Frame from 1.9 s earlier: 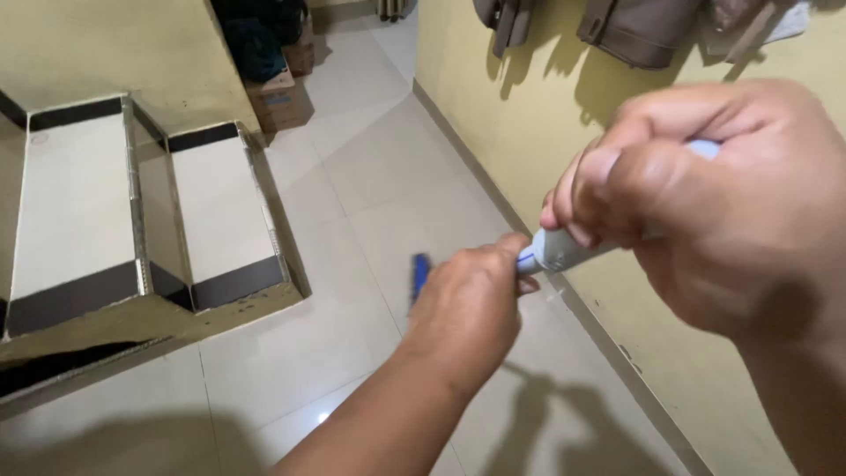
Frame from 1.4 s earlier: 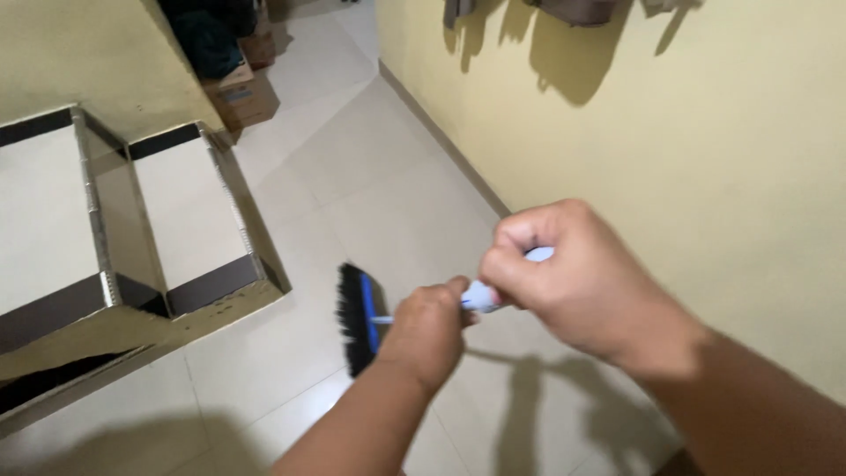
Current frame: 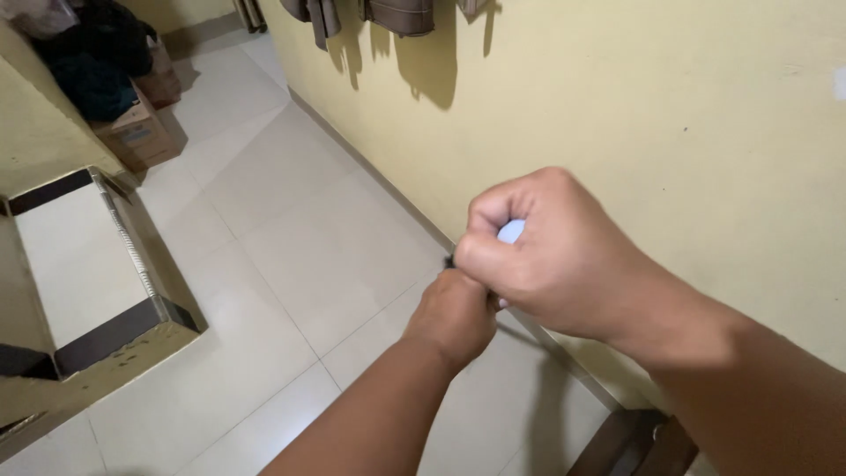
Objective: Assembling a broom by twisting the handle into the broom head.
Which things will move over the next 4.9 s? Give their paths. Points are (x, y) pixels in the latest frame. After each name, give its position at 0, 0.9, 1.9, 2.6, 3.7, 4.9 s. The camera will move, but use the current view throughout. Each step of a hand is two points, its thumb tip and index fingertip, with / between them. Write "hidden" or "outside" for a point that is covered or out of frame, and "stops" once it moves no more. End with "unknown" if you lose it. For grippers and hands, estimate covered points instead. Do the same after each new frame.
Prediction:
blue broom with black bristles: (476, 275) (508, 289) (474, 298) (46, 368) outside outside
left hand: (491, 298)/(500, 296) (505, 302)/(511, 295) (482, 307)/(482, 308) (117, 373)/(108, 373) outside (77, 381)/(83, 379)
right hand: (473, 248)/(494, 281) (509, 254)/(528, 294) (463, 260)/(485, 291) (8, 292)/(22, 334) outside outside

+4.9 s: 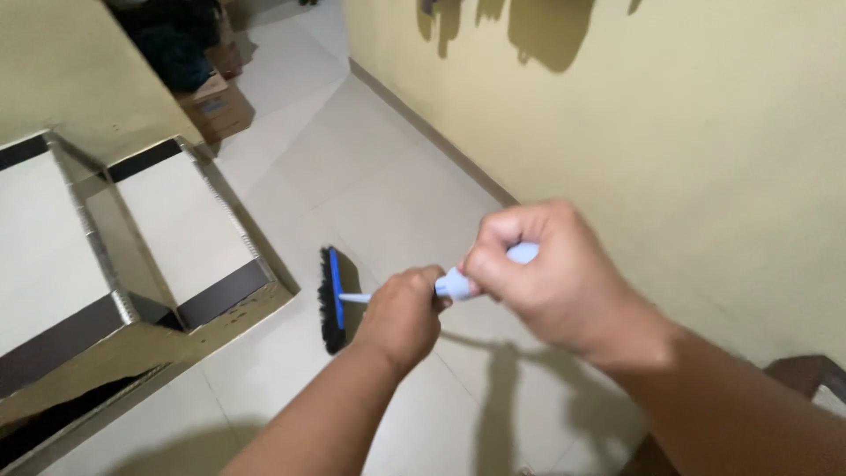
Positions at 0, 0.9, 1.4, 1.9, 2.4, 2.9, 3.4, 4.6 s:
blue broom with black bristles: (443, 286) (713, 199) (789, 241) outside (820, 258) outside (830, 279) (644, 264)
left hand: (443, 298)/(443, 297) (639, 225)/(656, 220) (746, 260)/(736, 255) (839, 230)/(820, 226) (779, 281)/(766, 272) outside/(836, 238) (788, 303)/(761, 294) (621, 282)/(612, 277)
right hand: (479, 254)/(488, 289) outside outside outside outside outside outside (702, 191)/(714, 238)

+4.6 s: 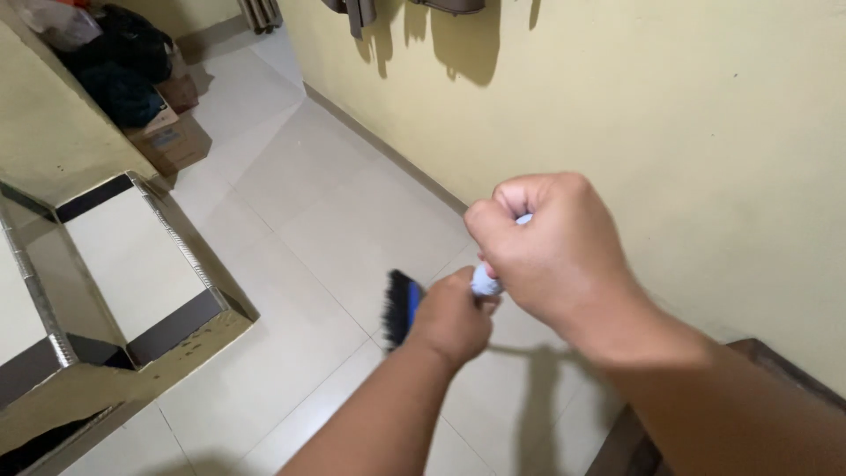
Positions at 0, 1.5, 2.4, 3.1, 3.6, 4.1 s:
blue broom with black bristles: (480, 283) (39, 409) outside outside (370, 400) (473, 366)
left hand: (488, 298)/(483, 292) (162, 396)/(182, 378) (73, 451)/(75, 447) (83, 466)/(78, 463) (408, 400)/(393, 398) (534, 368)/(515, 331)
right hand: (482, 212)/(494, 261) outside outside outside (340, 392)/(376, 434) (507, 403)/(533, 437)

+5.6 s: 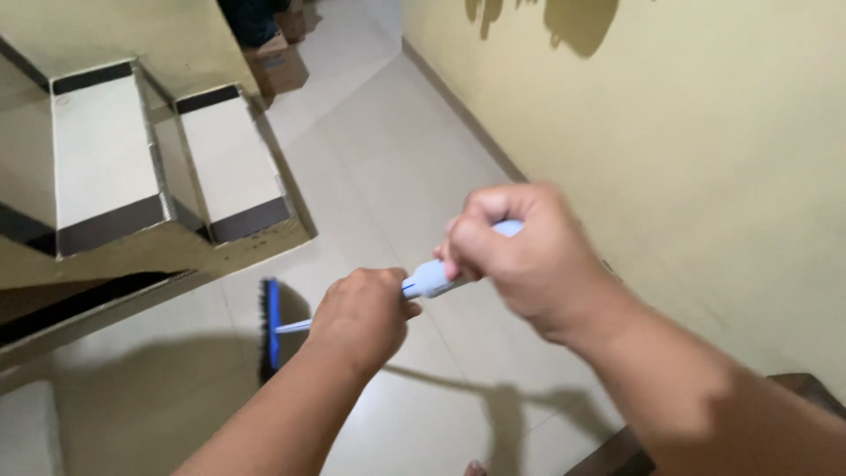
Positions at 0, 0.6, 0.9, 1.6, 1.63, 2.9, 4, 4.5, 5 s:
blue broom with black bristles: (410, 287) (309, 269) (179, 334) (355, 334) (362, 331) (307, 295) outside outside outside
left hand: (417, 306)/(405, 301) (351, 288)/(360, 277) (238, 343)/(233, 340) (394, 347)/(389, 340) (399, 344)/(393, 337) (341, 310)/(336, 311) outside (2, 471)/(16, 465) outside
right hand: (461, 225)/(465, 255) (260, 207)/(277, 249) (152, 250)/(168, 293) (319, 284)/(334, 331) (330, 279)/(345, 325) (309, 187)/(342, 228) outside outside outside

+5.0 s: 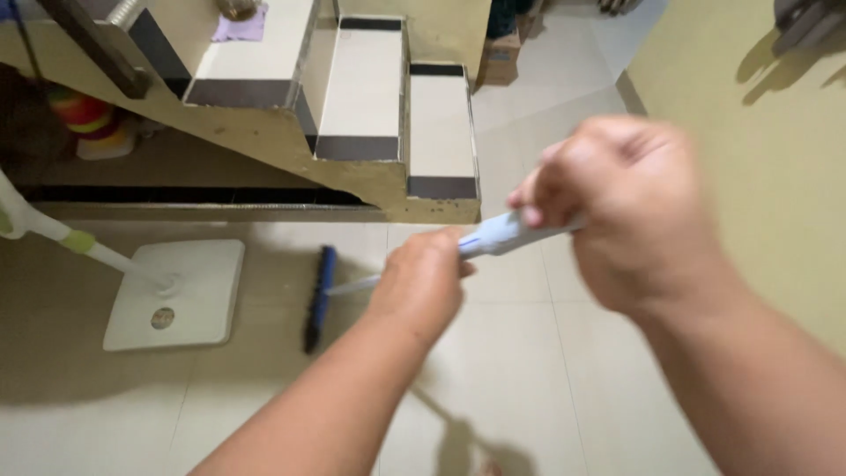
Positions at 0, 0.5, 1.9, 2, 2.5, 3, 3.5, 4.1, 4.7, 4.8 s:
blue broom with black bristles: (468, 246) (557, 240) (401, 75) (356, 64) (301, 147) (389, 106) (442, 190) (714, 134) (693, 232) (742, 223)
left hand: (448, 270)/(461, 266) (544, 265)/(546, 262) (419, 127)/(427, 130) (376, 121)/(390, 122) (320, 177)/(314, 176) (434, 132)/(428, 153) (436, 220)/(430, 218) (676, 181)/(680, 179) (674, 261)/(661, 259) (726, 247)/(705, 249)
right hand: (562, 147)/(564, 191) (601, 174)/(616, 210) outside outside (289, 96)/(300, 113) (377, 49)/(391, 71) (473, 145)/(477, 165) (809, 26)/(810, 66) (769, 184)/(790, 209) (813, 165)/outside

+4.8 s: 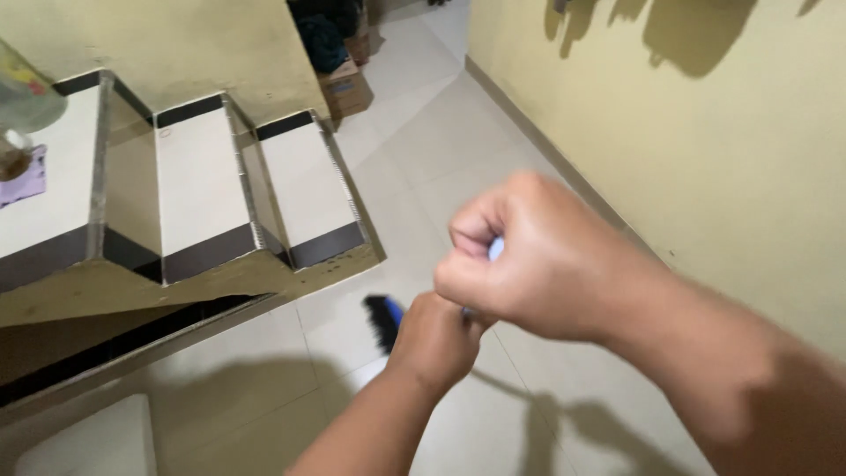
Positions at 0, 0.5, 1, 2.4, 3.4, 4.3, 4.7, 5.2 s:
blue broom with black bristles: (464, 312) (500, 277) (510, 349) (590, 364) (226, 415) (411, 458) (663, 386) (642, 393)
left hand: (491, 313)/(480, 315) (511, 302)/(501, 292) (528, 350)/(529, 338) (601, 358)/(582, 354) (331, 425)/(346, 408) (479, 436)/(467, 440) (617, 373)/(616, 369) (611, 396)/(599, 392)
right hand: (452, 269)/(501, 283) (574, 145)/(599, 207) (539, 327)/(595, 352) (640, 364)/(662, 414) outside outside outside (729, 373)/(807, 408)

